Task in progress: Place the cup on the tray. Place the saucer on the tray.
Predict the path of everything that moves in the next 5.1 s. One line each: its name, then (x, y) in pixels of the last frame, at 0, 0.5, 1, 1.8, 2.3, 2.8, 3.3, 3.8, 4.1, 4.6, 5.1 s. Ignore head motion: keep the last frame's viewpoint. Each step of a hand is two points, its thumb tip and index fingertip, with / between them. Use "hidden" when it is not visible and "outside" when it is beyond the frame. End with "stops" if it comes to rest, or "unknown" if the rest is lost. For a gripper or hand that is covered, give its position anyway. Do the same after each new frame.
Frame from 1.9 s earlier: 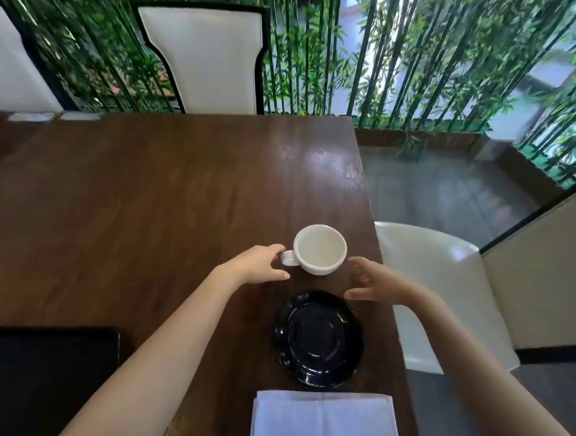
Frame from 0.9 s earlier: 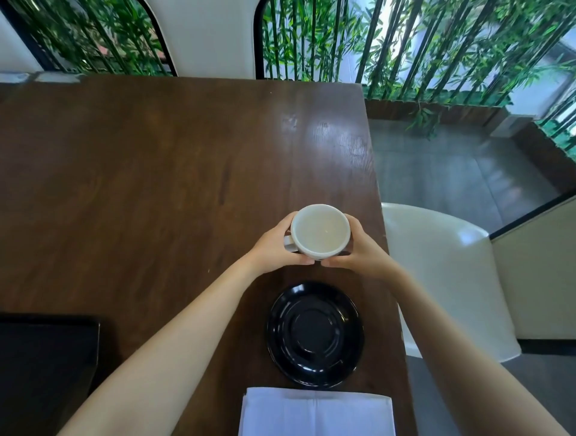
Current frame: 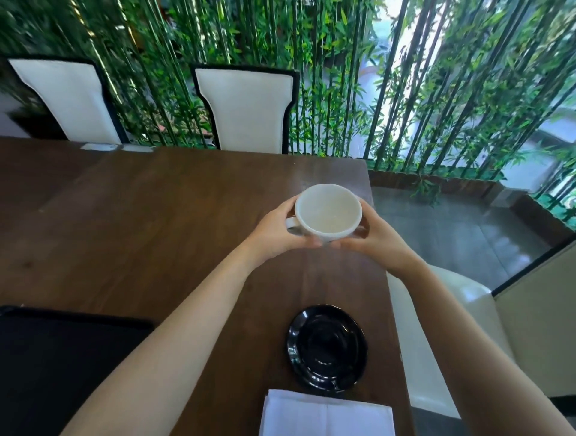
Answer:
white cup: (328, 213) (221, 177) outside outside (20, 332) (28, 334) (36, 324) stops
left hand: (325, 243)/(314, 195) (211, 221)/(196, 153) outside outside outside (0, 368)/outside (2, 359)/(2, 317) outside outside (8, 315)/(27, 281) (175, 306)/(191, 274)
right hand: (330, 245)/(338, 197) (223, 218)/(234, 151) outside outside (2, 362)/(10, 317) (6, 366)/(14, 320) (16, 355)/(33, 308) (38, 348)/(57, 304) (49, 337)/(69, 296) (62, 313)/(99, 279) (227, 302)/(242, 275)

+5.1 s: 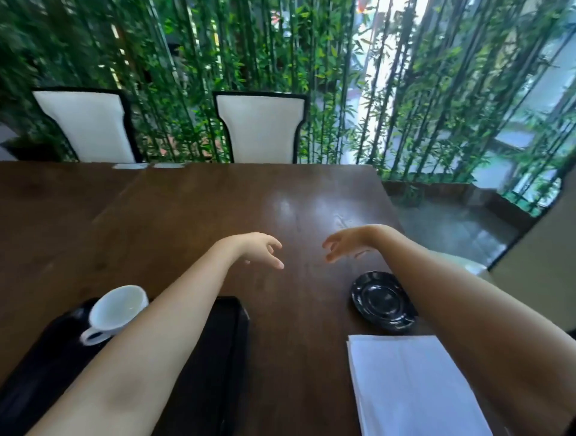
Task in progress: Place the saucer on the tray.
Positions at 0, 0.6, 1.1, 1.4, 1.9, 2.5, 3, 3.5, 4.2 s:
black saucer: (383, 301) (383, 301) (380, 304) (379, 303) (376, 302) (336, 263) (257, 261) (171, 323) (188, 340)
left hand: (284, 265)/(282, 246) (374, 282)/(367, 263) (371, 299)/(361, 272) (363, 304)/(360, 277) (362, 303)/(354, 283) (315, 273)/(304, 241) (229, 279)/(212, 244) (134, 355)/(117, 318) (160, 366)/(143, 338)
right hand: (322, 259)/(321, 244) (418, 284)/(417, 269) (408, 305)/(407, 288) (412, 311)/(401, 288) (409, 308)/(398, 288) (376, 270)/(358, 250) (297, 259)/(275, 236) (214, 312)/(195, 289) (223, 325)/(209, 307)

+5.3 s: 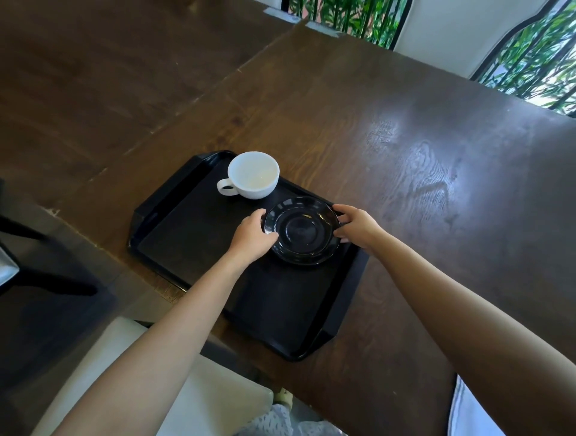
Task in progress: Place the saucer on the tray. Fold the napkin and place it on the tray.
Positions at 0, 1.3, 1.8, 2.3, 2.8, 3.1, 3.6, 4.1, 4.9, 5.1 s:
white cloth napkin: (470, 414) (470, 414) (470, 414) (477, 405) (515, 380) outside (492, 348) (500, 347) (467, 331) (473, 334)
left hand: (276, 233)/(264, 208) (475, 290)/(464, 265) (502, 359)/(498, 324) (499, 350)/(491, 344) (528, 335)/(528, 328) outside (469, 383)/(469, 383) (488, 349)/(481, 337) (453, 296)/(451, 284) (478, 314)/(481, 290)
right hand: (338, 234)/(334, 208) (521, 323)/(515, 308) outside outside outside outside outside outside (569, 346)/(565, 338) (526, 325)/(525, 303)

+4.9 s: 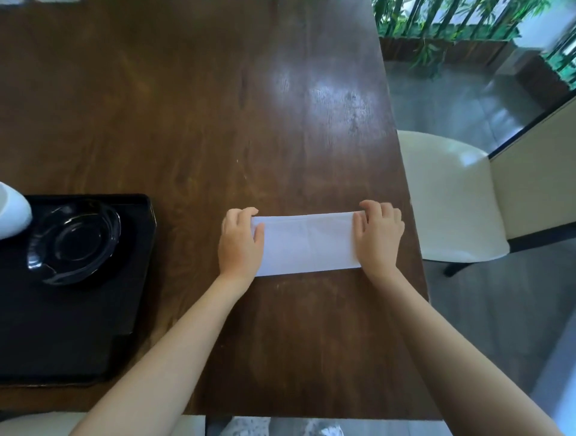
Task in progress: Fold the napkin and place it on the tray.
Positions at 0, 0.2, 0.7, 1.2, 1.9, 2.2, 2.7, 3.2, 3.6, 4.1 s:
white cloth napkin: (308, 243) (309, 243) (307, 243) (326, 243) (315, 243) (318, 243) (313, 248) (305, 255) (301, 254) (312, 259)
left hand: (256, 224)/(253, 213) (280, 228)/(277, 205) (281, 232)/(271, 207) (316, 226)/(306, 197) (282, 231)/(268, 205) (285, 231)/(270, 204) (289, 227)/(288, 195) (305, 255)/(299, 220) (315, 275)/(302, 238) (320, 323)/(316, 316)
right hand: (364, 213)/(365, 206) (316, 217)/(314, 196) (308, 235)/(309, 207) (349, 227)/(349, 201) (347, 228)/(348, 201) (347, 234)/(348, 203) (340, 278)/(334, 240) (318, 306)/(322, 275) (354, 294)/(336, 276) (349, 324)/(338, 301)

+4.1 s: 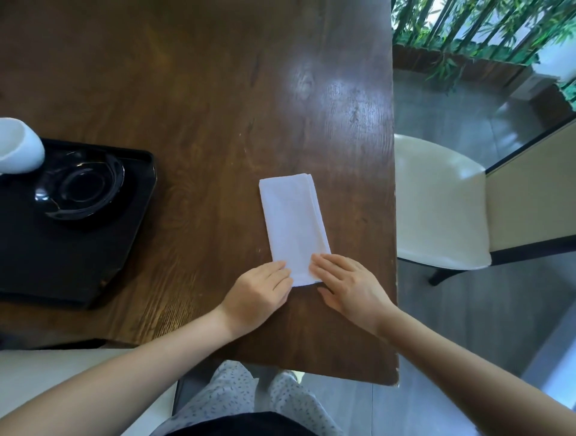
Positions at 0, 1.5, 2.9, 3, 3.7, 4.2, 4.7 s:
white cloth napkin: (294, 230) (288, 224) (287, 227) (286, 227) (290, 228) (287, 226) (325, 136)
left hand: (292, 285)/(290, 280) (263, 194)/(270, 194) (281, 215)/(273, 192) (280, 216)/(273, 191) (291, 204)/(281, 194) (300, 198)/(284, 203) (302, 98)/(294, 123)
right hand: (320, 293)/(312, 271) (309, 193)/(303, 199) (289, 216)/(291, 191) (288, 216)/(292, 191) (301, 225)/(311, 198) (301, 222)/(316, 196) (359, 116)/(340, 142)

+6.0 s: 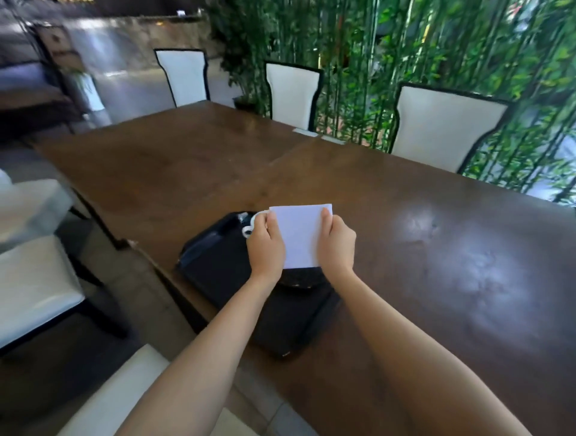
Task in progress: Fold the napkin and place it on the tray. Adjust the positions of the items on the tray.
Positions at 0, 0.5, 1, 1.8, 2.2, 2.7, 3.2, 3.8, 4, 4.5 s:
white cloth napkin: (300, 236) (236, 265) (236, 283) (238, 287) stops
left hand: (269, 213)/(280, 222) (207, 253)/(215, 262) (232, 256)/(224, 270) (232, 264)/(223, 272) (233, 264)/(227, 270) (233, 258)/(224, 266) (239, 281)/(245, 262) (253, 242)/(254, 234) (244, 238)/(239, 223) (244, 232)/(250, 221)
right hand: (328, 210)/(329, 238) (249, 236)/(249, 258) (258, 281)/(256, 292) (258, 288)/(254, 300) (260, 289)/(255, 302) (262, 288)/(263, 301) (244, 298)/(254, 275) (297, 268)/(304, 257) (304, 256)/(314, 244) (273, 239)/(279, 217)

